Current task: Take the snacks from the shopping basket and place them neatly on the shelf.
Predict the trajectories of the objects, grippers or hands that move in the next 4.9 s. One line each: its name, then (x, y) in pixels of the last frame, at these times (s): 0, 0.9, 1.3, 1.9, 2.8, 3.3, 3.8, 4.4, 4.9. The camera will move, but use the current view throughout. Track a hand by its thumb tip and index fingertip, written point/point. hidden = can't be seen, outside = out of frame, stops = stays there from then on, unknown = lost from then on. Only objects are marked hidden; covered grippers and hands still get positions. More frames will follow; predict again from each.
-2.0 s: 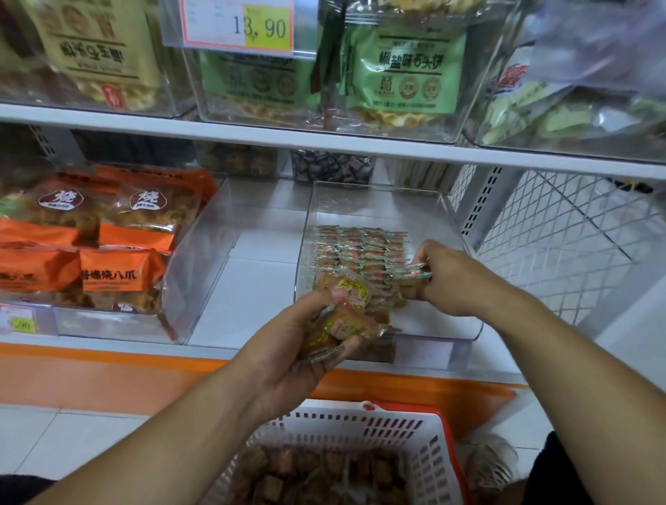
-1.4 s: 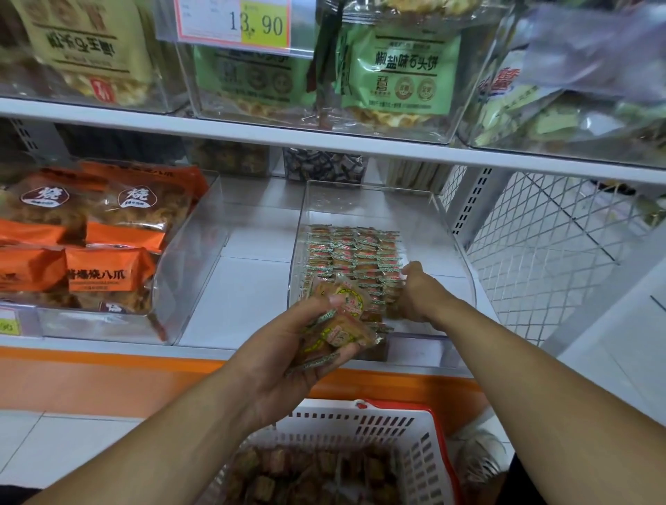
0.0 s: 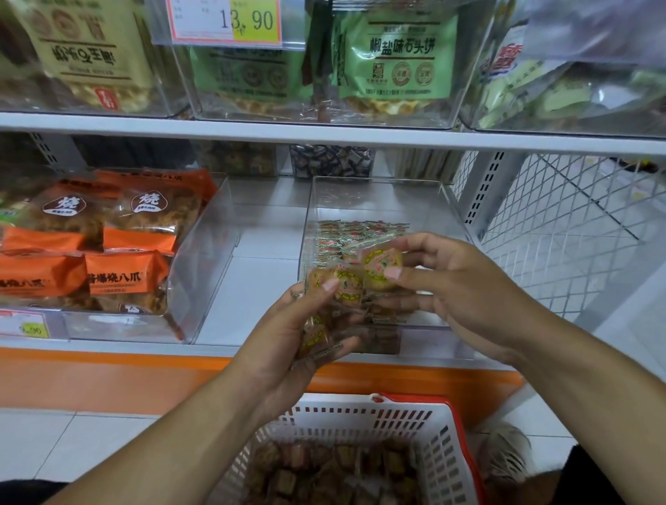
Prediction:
small wrapped brown snack: (381, 267) (434, 264) (409, 303) hidden hidden hidden hidden hidden hidden
bunch of wrapped brown snacks: (329, 304) (331, 318) (332, 324) (332, 329) (335, 348) (367, 334) (418, 305) (418, 312) (416, 312)
left hand: (339, 284)/(346, 278) (348, 295)/(343, 293) (353, 305)/(347, 300) (313, 263)/(375, 301) (291, 265)/(349, 298) (327, 272)/(383, 295) (396, 353)/(390, 305) (392, 356)/(390, 305) (394, 372)/(389, 312)
right hand: (387, 276)/(380, 251) (423, 283)/(426, 260) (420, 309)/(420, 278) (348, 321)/(340, 293) (330, 394)/(339, 336) (361, 363)/(357, 315) (437, 311)/(420, 286) (431, 306)/(421, 315) (432, 314)/(427, 317)

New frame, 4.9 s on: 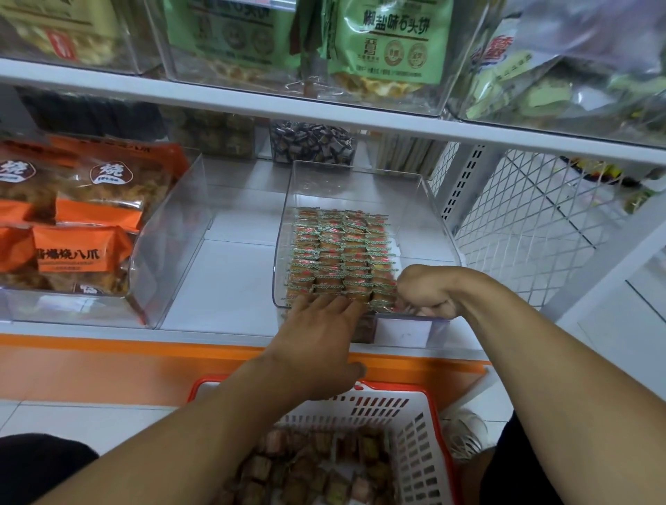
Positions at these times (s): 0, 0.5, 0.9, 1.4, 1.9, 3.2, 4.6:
left hand: (367, 360)/(365, 301) (370, 362)/(366, 302) (371, 364)/(368, 299) (337, 352)/(344, 331) outside/(267, 503) outside (315, 282)/(354, 321)
right hand: (406, 304)/(401, 307) (394, 306)/(396, 308) (414, 302)/(403, 309) (398, 279)/(377, 274) outside/(366, 458) outside (323, 306)/(307, 289)

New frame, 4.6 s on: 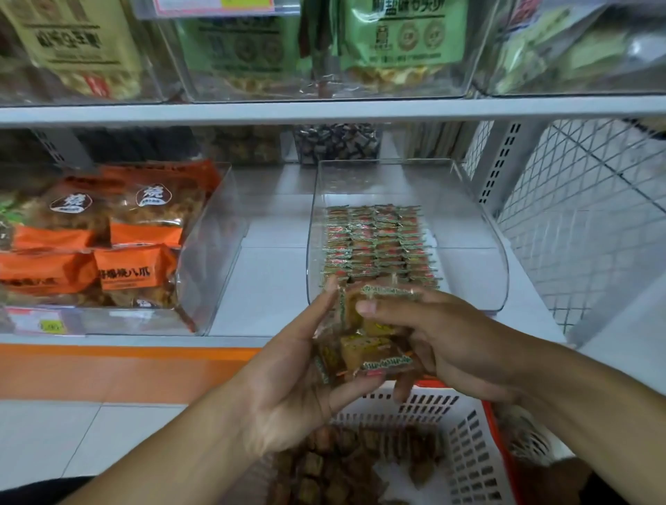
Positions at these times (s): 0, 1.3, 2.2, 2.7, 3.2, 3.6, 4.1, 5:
bunch of wrapped brown snacks: (366, 333) (360, 321) (361, 303) (376, 292) (365, 308) (362, 307) (351, 310) (374, 339)
left hand: (346, 284)/(390, 321) (355, 304)/(368, 300) (350, 305)/(356, 282) (357, 313)/(344, 279) (355, 327)/(339, 276) (349, 327)/(343, 294) (261, 265)/(338, 269) (369, 285)/(402, 316)
right hand: (356, 309)/(340, 291) (373, 332)/(357, 324) (382, 303)/(347, 305) (409, 294)/(372, 270) (393, 310)/(361, 296) (389, 299)/(350, 294) (377, 303)/(334, 299) (363, 388)/(349, 273)

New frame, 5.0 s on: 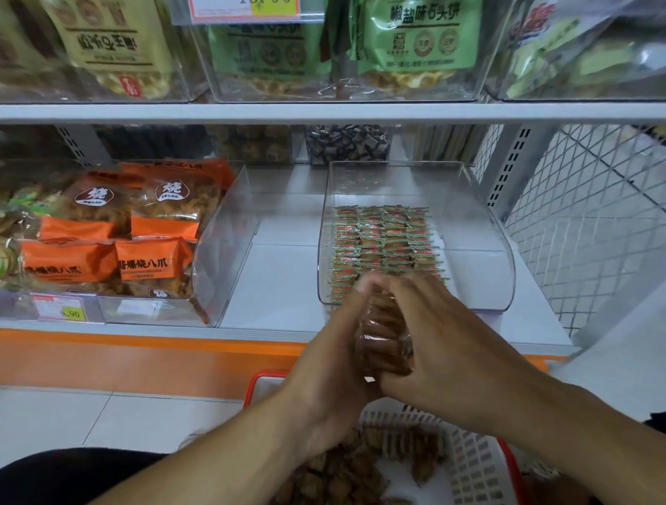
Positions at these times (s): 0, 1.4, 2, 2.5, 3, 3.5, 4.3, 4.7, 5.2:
bunch of wrapped brown snacks: (382, 333) (441, 222) (430, 229) (429, 225) (436, 233) stops
bunch of wrapped brown snacks: hidden hidden hidden hidden hidden hidden (375, 476) (379, 444) (384, 350)
left hand: (380, 279)/(410, 311) (424, 235)/(412, 232) (428, 288)/(408, 270) (421, 282)/(402, 271) (392, 410)/(390, 393) (340, 475)/(361, 437) (354, 482)/(360, 462) (365, 446)/(374, 444) (378, 344)/(405, 347)
right hand: (371, 379)/(360, 268) (437, 258)/(436, 204) (438, 235)/(439, 201) (446, 215)/(449, 202) (422, 437)/(418, 436) (379, 454)/(401, 424) (391, 474)/(395, 470) (392, 446)/(397, 441) (394, 358)/(376, 308)

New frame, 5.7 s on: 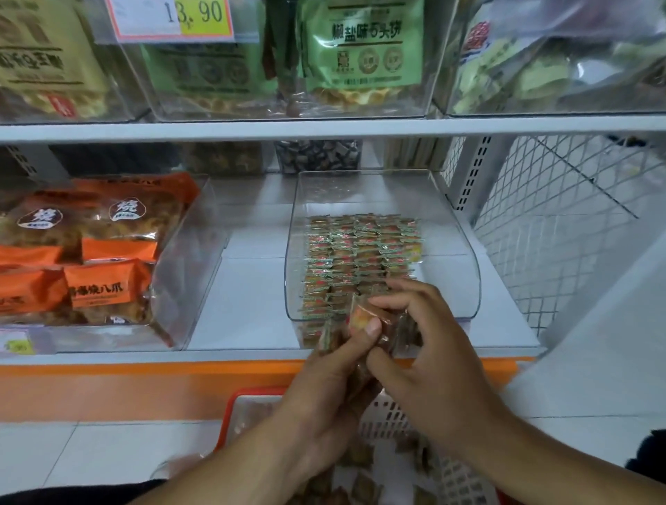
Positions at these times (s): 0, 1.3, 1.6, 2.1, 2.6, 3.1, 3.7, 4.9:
bunch of wrapped brown snacks: (362, 331) (370, 362) (364, 363) (345, 368) (338, 349) (370, 376) (374, 374) (357, 304)
small stack of yellow-label wrapped snacks: hidden hidden (414, 337) (403, 320) (397, 323) (399, 314) (397, 331) (403, 256)
left hand: (386, 337)/(391, 322) (381, 331)/(403, 345) (386, 349)/(392, 347) (384, 381)/(389, 362) (377, 356)/(375, 314) (403, 383)/(395, 352) (395, 370)/(390, 332) (373, 287)/(384, 286)
right hand: (370, 344)/(369, 306) (385, 383)/(367, 312) (384, 373)/(374, 304) (397, 329)/(389, 292) (394, 343)/(374, 306) (397, 326)/(391, 285) (398, 368)/(377, 304) (422, 242)/(407, 230)

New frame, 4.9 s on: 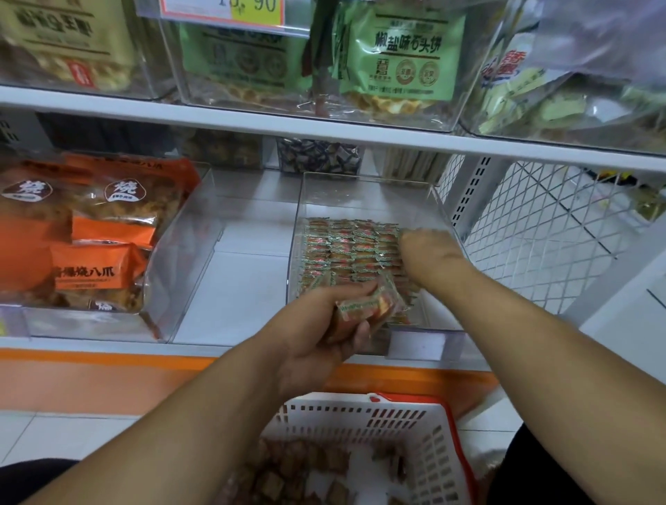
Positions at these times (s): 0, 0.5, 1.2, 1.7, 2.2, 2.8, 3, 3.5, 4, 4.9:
bunch of wrapped brown snacks: (364, 309) (334, 299) (313, 312) (321, 323) (332, 306) (336, 300) (352, 283) (349, 270) (355, 263) (369, 307)
small stack of yellow-label wrapped snacks: (404, 266) (406, 269) (416, 280) (416, 280) (416, 280) (416, 280) hidden hidden hidden hidden
left hand: (382, 294)/(392, 294) (338, 265)/(354, 281) (288, 251)/(322, 294) (310, 267)/(358, 303) (306, 250)/(313, 267) (314, 262)/(316, 284) (298, 241)/(320, 270) (313, 281)/(307, 245) (342, 279)/(307, 241) (338, 272)/(366, 278)
right hand: (420, 253)/(406, 240) (351, 296)/(345, 266) (346, 303)/(346, 296) (333, 331)/(343, 310) (340, 308)/(324, 307) (362, 288)/(336, 285) (371, 276)/(365, 267) (378, 276)/(348, 260) (382, 292)/(359, 250) (348, 351)/(342, 281)

